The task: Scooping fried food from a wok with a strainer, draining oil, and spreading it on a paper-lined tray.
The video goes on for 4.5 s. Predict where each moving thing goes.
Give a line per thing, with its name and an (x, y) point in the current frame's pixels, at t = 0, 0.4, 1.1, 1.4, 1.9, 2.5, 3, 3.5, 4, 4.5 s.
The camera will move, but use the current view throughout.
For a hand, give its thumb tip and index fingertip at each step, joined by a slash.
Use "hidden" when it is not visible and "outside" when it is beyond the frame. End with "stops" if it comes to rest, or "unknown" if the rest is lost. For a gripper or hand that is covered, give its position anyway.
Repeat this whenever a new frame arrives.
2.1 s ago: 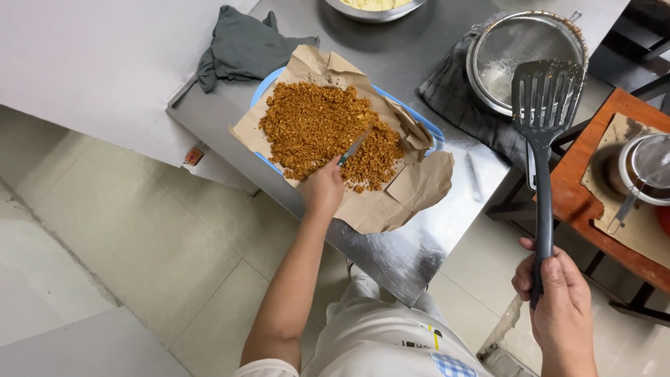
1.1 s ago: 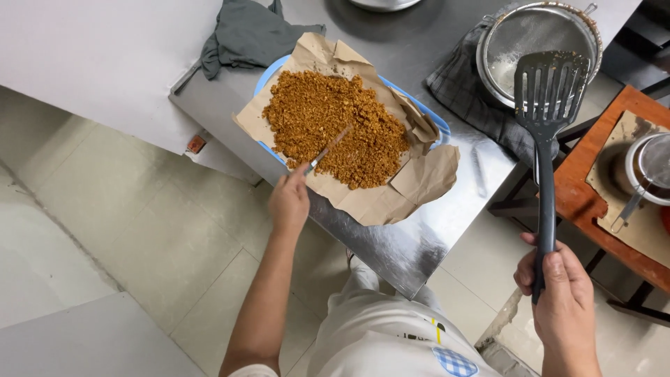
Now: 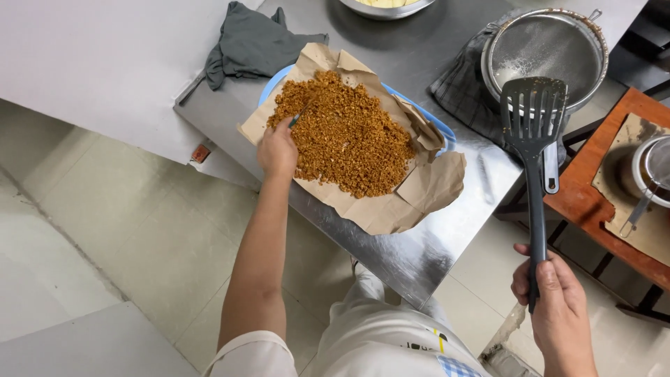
black slotted spatula: (532, 171) (513, 166) (493, 164) (499, 165) (493, 168) (481, 168) (466, 165) (445, 176) (431, 186) (488, 160)
small green-handled knife: (296, 118) (319, 165) (322, 160) (332, 166) (321, 153) (282, 148) (317, 174) (328, 186) (330, 192) (332, 198)
left hand: (286, 131)/(290, 118) (309, 177)/(314, 163) (316, 184)/(314, 167) (322, 181)/(324, 169) (312, 177)/(314, 160) (277, 166)/(275, 154) (307, 196)/(309, 176) (336, 212)/(329, 193) (341, 220)/(324, 193) (475, 225)/(477, 206)
right hand: (546, 260)/(518, 249) (529, 252)/(504, 242) (514, 250)/(489, 239) (519, 251)/(494, 241) (512, 252)/(488, 241) (502, 249)/(479, 238) (485, 243)/(463, 235) (457, 248)/(440, 241) (439, 250)/(423, 246) (477, 239)/(453, 224)

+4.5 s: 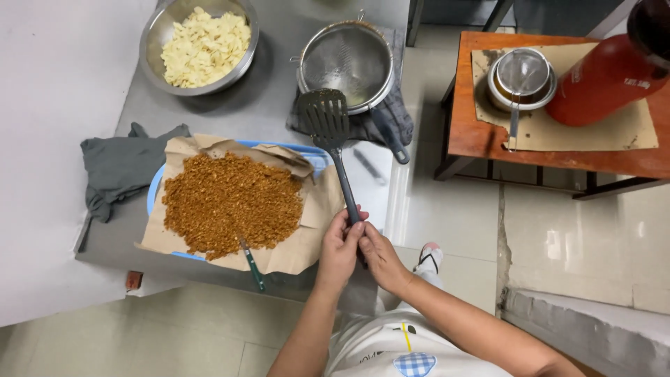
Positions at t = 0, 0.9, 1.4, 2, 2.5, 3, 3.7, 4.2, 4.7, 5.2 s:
black slotted spatula: (339, 165) (432, 74) (346, 99) hidden hidden outside outside outside outside outside
left hand: (360, 223)/(356, 205) (426, 146)/(410, 122) (350, 148)/(336, 129) unknown
right hand: (363, 236)/(347, 230) (552, 220)/(531, 231) (541, 214)/(523, 226) (543, 240)/(535, 259) (623, 244)/(607, 257) (647, 252)/(628, 258) (656, 257)/(629, 253) (625, 250)/(601, 250) stops

